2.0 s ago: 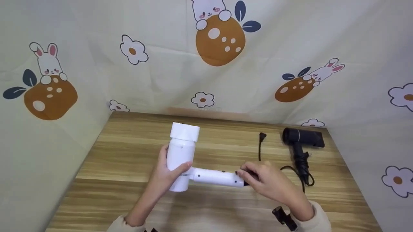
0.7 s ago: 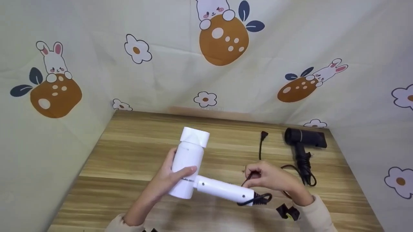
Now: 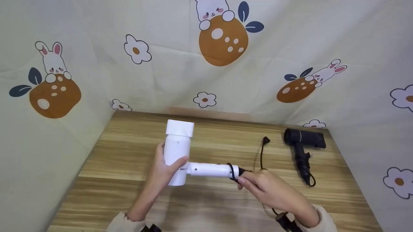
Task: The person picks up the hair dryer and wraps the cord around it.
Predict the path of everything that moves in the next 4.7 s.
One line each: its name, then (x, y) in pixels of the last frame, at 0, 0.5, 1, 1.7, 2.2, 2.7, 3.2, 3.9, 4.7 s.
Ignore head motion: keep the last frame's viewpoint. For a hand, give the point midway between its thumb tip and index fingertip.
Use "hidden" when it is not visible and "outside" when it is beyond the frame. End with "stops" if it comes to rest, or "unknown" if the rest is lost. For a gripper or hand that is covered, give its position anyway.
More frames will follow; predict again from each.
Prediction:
white hair dryer with black cord: (183, 157) (177, 155) (179, 156) (187, 164) (193, 167) (188, 159) (178, 153) (184, 158) (195, 166)
left hand: (174, 151) (168, 147) (171, 148) (183, 157) (187, 160) (180, 152) (169, 145) (177, 150) (191, 159)
right hand: (236, 186) (226, 191) (226, 173) (231, 187) (239, 180) (235, 184) (226, 193) (236, 171) (238, 175)

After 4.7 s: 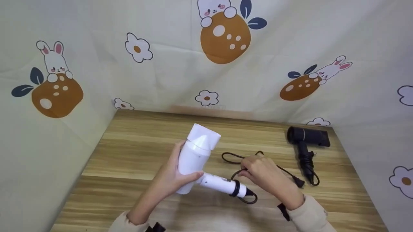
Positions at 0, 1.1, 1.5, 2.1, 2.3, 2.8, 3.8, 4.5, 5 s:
white hair dryer with black cord: (197, 165) (187, 153) (182, 148) (180, 149) (184, 151) (194, 164) (192, 155) (181, 149) (181, 150)
left hand: (193, 159) (179, 146) (174, 142) (172, 144) (176, 145) (188, 157) (185, 148) (173, 143) (173, 143)
right hand: (240, 174) (235, 174) (226, 183) (226, 164) (232, 160) (240, 153) (233, 176) (219, 179) (217, 170)

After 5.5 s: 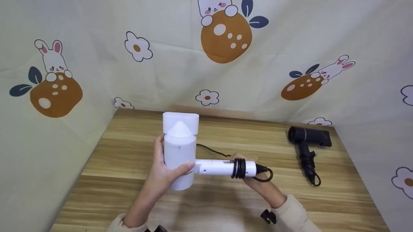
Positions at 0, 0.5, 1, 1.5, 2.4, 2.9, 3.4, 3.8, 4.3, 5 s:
white hair dryer with black cord: (187, 157) (192, 165) (198, 168) (192, 159) (182, 146) (184, 149) (189, 156) (193, 161) (198, 163) (198, 162)
left hand: (179, 150) (186, 158) (194, 160) (187, 152) (175, 143) (175, 144) (182, 150) (187, 154) (195, 156) (192, 156)
right hand: (227, 166) (230, 165) (240, 159) (238, 170) (217, 181) (215, 165) (225, 170) (227, 168) (232, 170) (242, 169)

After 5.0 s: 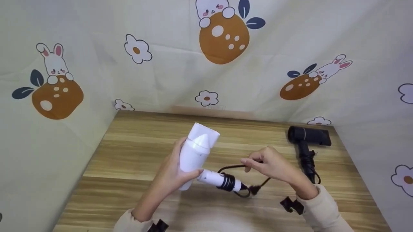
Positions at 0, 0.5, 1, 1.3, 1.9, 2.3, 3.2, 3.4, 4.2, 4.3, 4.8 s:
white hair dryer with black cord: (198, 162) (190, 149) (184, 144) (184, 144) (190, 151) (194, 155) (202, 166) (201, 164) (193, 155) stops
left hand: (192, 155) (183, 145) (177, 141) (176, 141) (183, 143) (188, 147) (199, 158) (197, 157) (187, 148) (187, 149) (184, 148)
right hand: (241, 168) (236, 173) (223, 179) (217, 172) (230, 159) unknown

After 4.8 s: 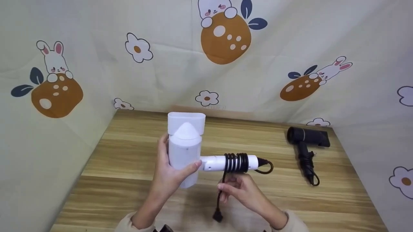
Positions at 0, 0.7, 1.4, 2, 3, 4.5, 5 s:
white hair dryer with black cord: (191, 155) (202, 167) (209, 174) (202, 160) (198, 159) (229, 154) (272, 142)
left hand: (185, 148) (196, 158) (206, 168) (196, 154) (190, 151) (201, 158) (202, 166)
right hand: (216, 188) (222, 183) (238, 185) (229, 180) (216, 185) (241, 174) (275, 160)

